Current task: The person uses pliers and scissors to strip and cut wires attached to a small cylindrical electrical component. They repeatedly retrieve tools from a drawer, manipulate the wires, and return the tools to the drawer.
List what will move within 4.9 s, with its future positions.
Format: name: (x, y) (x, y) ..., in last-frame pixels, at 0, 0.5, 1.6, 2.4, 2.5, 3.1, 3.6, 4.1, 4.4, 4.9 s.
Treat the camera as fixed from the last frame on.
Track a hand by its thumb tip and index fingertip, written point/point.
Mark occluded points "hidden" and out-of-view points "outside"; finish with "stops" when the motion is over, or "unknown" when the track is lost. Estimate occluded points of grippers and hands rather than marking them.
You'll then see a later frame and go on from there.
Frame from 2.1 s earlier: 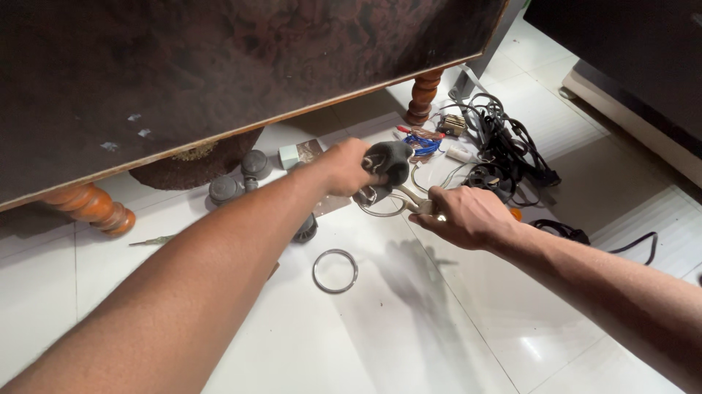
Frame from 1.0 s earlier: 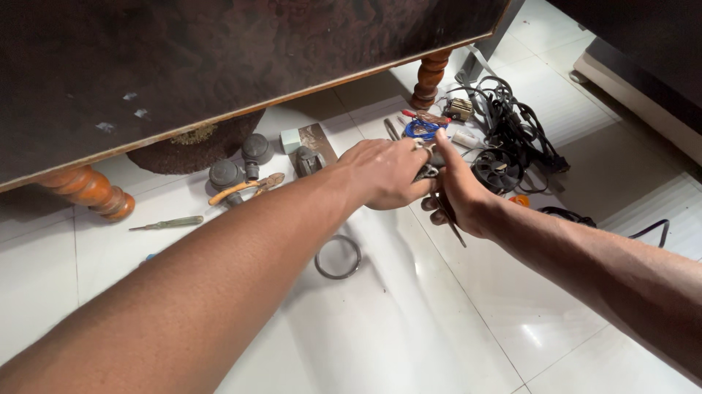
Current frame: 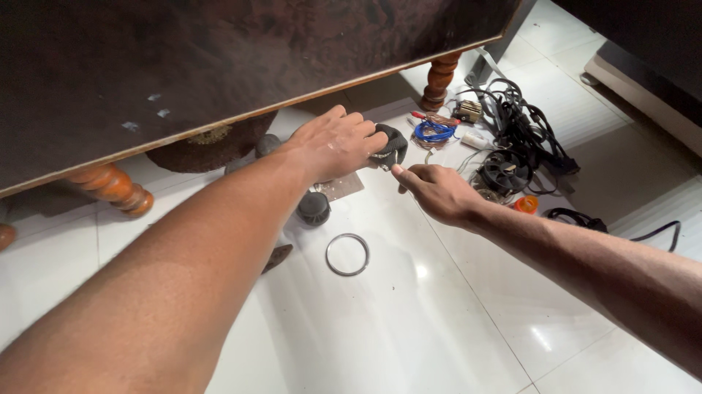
metal scissors: (399, 167) (413, 158) (414, 180) (418, 168) (414, 166) (428, 176) (440, 140) (483, 38) outside outside
black caster wheel: (388, 144) (371, 135) (383, 171) (384, 151) (386, 156) (385, 143) (385, 130) (403, 27) outside outside
left hand: (370, 164)/(368, 154) (350, 148)/(369, 111) (399, 179)/(367, 169) (383, 134)/(386, 130) (386, 143)/(390, 136) (403, 150)/(375, 128) (396, 140)/(376, 130) (426, 23)/(407, 29) outside outside
right hand: (394, 167)/(405, 195) (411, 174)/(435, 182) (412, 203)/(439, 203) (409, 181)/(435, 195) (409, 178)/(430, 194) (432, 197)/(453, 197) (455, 158)/(480, 154) (505, 54)/(535, 54) outside outside

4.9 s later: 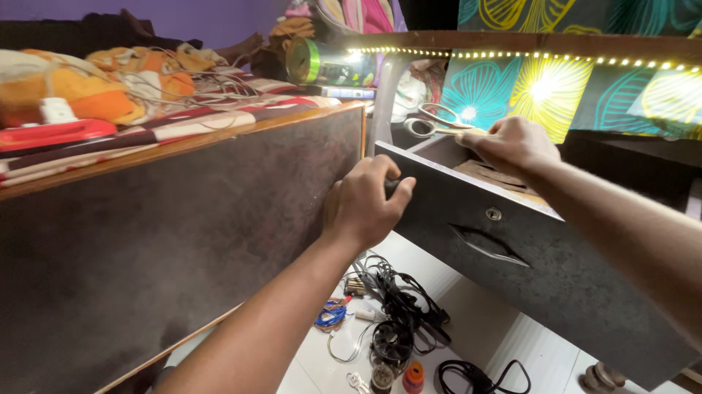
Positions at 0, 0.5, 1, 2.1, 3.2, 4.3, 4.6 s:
metal scissors: (452, 128) (479, 137) (496, 144) (505, 132) (515, 129) (510, 142) (509, 144)
black caster wheel: (391, 187) hidden hidden (466, 149) (468, 152) stops
left hand: (409, 180)/(392, 178) (468, 153)/(460, 152) (474, 153)/(462, 157) (479, 144)/(458, 154) (479, 147)/(461, 157) (482, 150)/(463, 158) (482, 151)/(464, 160)
right hand: (464, 139)/(491, 155) (484, 158)/(505, 173) (480, 183)/(500, 203) (460, 195)/(460, 198) (496, 182)/(500, 173) (504, 195)/(501, 189) (500, 196)/(500, 191)

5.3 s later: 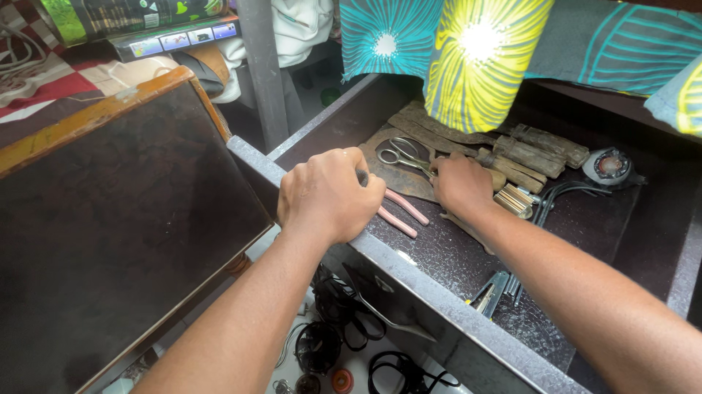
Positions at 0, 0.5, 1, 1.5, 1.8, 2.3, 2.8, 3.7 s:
black caster wheel: (361, 177) (366, 172) (359, 153) (367, 186) (301, 272) (182, 367) outside outside
left hand: (374, 182)/(360, 181) (375, 178)/(362, 177) (367, 173)/(352, 171) (335, 216)/(352, 206) (267, 313)/(280, 308) outside outside outside
right hand: (431, 181)/(433, 170) (445, 199)/(436, 182) (380, 198)/(394, 183) (370, 186)/(393, 187) (325, 254)/(365, 213) (346, 295)/(357, 233) (292, 389)/(302, 351) outside

